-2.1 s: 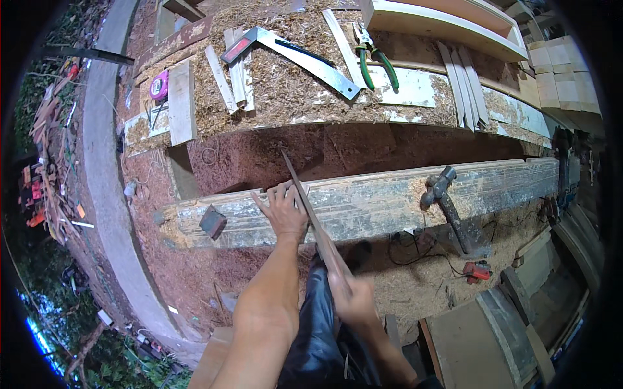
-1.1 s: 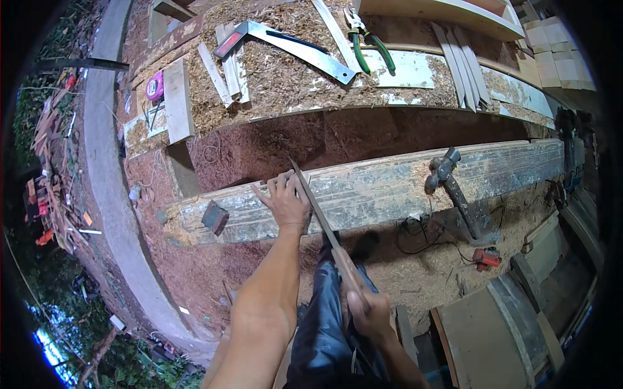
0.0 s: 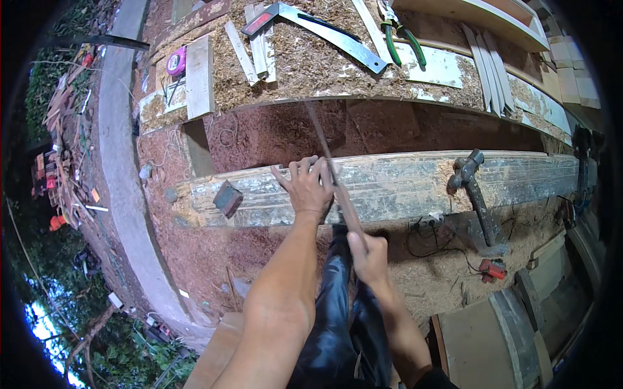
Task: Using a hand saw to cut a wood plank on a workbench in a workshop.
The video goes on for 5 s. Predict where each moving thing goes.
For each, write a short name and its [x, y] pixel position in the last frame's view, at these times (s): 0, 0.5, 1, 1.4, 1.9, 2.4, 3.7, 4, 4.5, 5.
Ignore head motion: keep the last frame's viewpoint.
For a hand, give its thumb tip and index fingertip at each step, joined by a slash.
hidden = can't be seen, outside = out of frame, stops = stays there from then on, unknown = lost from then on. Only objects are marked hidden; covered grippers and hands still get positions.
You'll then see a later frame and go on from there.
hand saw with wooden handle: [337, 185] [331, 182] [322, 184] [322, 197] [316, 200] [311, 198] [313, 199] [316, 199] [362, 232] [343, 204]
thin pale wood strip: hidden hidden [312, 173] [277, 202] [282, 186] [284, 174] [274, 169] [282, 164] hidden hidden
left hand: [322, 170]/[321, 164] [319, 175]/[314, 164] [310, 175]/[297, 160] [287, 166]/[276, 158] [276, 165]/[277, 163] [281, 173]/[278, 167] [280, 175]/[272, 169] [288, 179]/[276, 163] [318, 172]/[297, 159] [313, 172]/[305, 161]
right hand: [351, 235]/[356, 250] [335, 238]/[342, 247] [347, 239]/[356, 247] [347, 248]/[358, 255] [340, 246]/[352, 257] [336, 239]/[346, 249] [346, 236]/[359, 245] [344, 238]/[355, 247] [378, 276]/[384, 286] [364, 254]/[369, 264]

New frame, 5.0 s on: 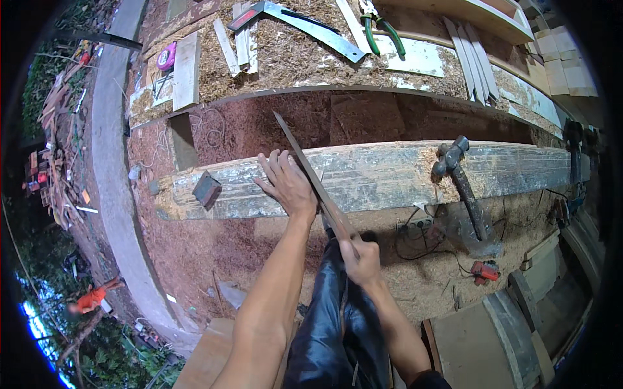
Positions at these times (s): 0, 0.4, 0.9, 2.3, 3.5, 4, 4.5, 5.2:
hand saw with wooden handle: [322, 194] [323, 196] [348, 238] [329, 209] [351, 235] [334, 217] [325, 202] [329, 222]
left hand: [292, 163]/[284, 153] [291, 163]/[285, 153] [299, 165]/[290, 154] [302, 167]/[294, 151] [300, 163]/[296, 151] [302, 167]/[296, 153] stops
right hand: [345, 247]/[351, 259] [345, 251]/[352, 260] [362, 273]/[362, 281] [338, 257]/[340, 267] [364, 283]/[368, 293] [345, 261]/[350, 275] [339, 252]/[342, 264] [340, 267]/[343, 277]

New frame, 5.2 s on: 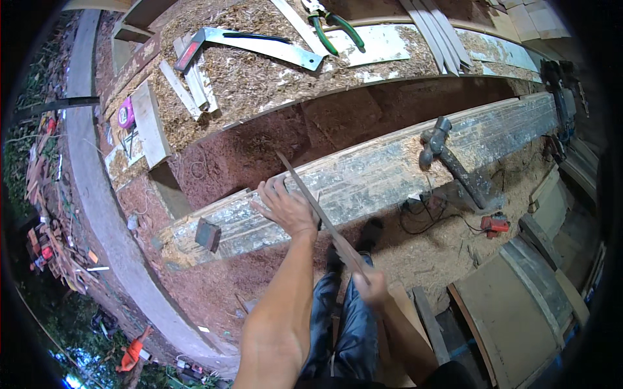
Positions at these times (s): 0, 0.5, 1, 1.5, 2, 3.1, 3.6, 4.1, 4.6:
hand saw with wooden handle: [331, 230] [317, 212] [344, 243] [352, 241] [330, 222] [278, 215] [271, 217] [279, 226] [280, 236]
left hand: [291, 191]/[281, 178] [288, 190]/[278, 176] [289, 188]/[280, 175] [288, 185]/[279, 174] [288, 189]/[280, 177] [236, 193]/[231, 189] [240, 194]/[242, 193] [245, 195]/[243, 193] [248, 195]/[245, 194]
right hand: [352, 271]/[358, 278] [346, 258]/[353, 265] [361, 276]/[365, 280] [371, 279]/[375, 283] [357, 262]/[362, 270] [311, 252]/[323, 255] [302, 257]/[324, 267] [312, 272]/[332, 283] [299, 275]/[320, 288]

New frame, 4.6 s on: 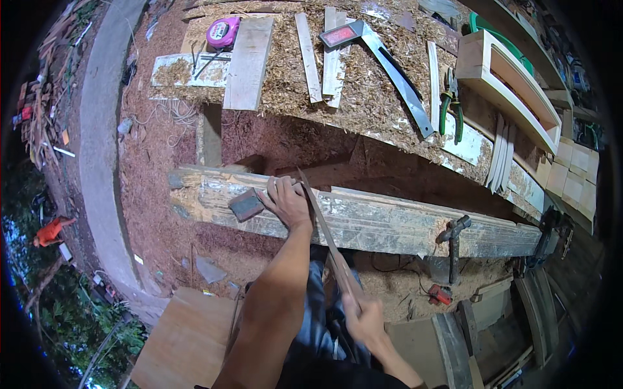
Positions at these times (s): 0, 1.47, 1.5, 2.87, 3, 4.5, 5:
hand saw with wooden handle: [331, 245] [314, 199] [311, 194] [313, 194] [323, 235] [325, 239] [311, 185]
right hand: [341, 284]/[343, 296] [326, 257]/[325, 265] [321, 244]/[322, 255] [324, 228]/[328, 251] [331, 274]/[329, 272] [338, 280]/[333, 296] [319, 217]/[323, 237]

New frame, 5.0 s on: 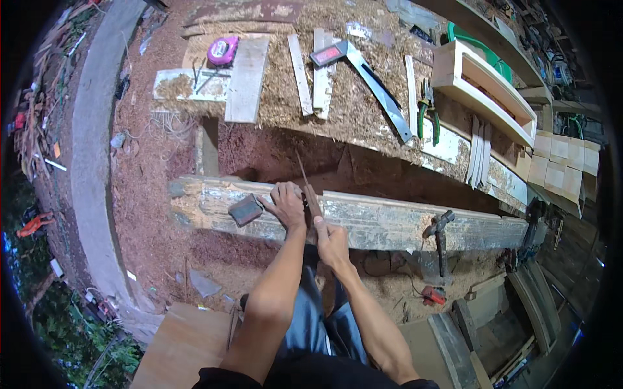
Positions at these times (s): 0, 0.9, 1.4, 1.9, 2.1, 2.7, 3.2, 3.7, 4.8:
hand saw with wooden handle: [309, 190] [301, 199] [305, 210] [318, 239] [309, 201] [318, 227] [321, 231] [326, 244] [315, 201]
thin pale wood strip: hidden hidden hidden hidden hidden [290, 222] [302, 202] [305, 199] [307, 199]
left hand: [295, 190]/[292, 190] [281, 188]/[282, 193] [278, 187]/[281, 193] unknown
right hand: [317, 217]/[321, 237] [313, 231]/[316, 243] [316, 246]/[314, 241] [327, 270]/[326, 263] [322, 236]/[324, 246] [333, 257]/[331, 286] [336, 266]/[334, 278] [335, 272]/[331, 285] [324, 226]/[321, 240]

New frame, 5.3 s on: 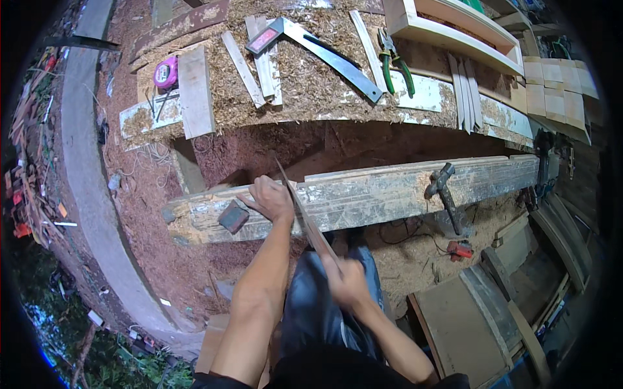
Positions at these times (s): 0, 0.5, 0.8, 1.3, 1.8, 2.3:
hand saw with wooden handle: [303, 214] [316, 229] [307, 210] [324, 213] [342, 211] [324, 215]
right hand: [323, 248]/[323, 258] [333, 260]/[332, 268] [329, 248]/[332, 260] [353, 240]/[353, 260] [364, 244]/[361, 258] [346, 241]/[352, 254]

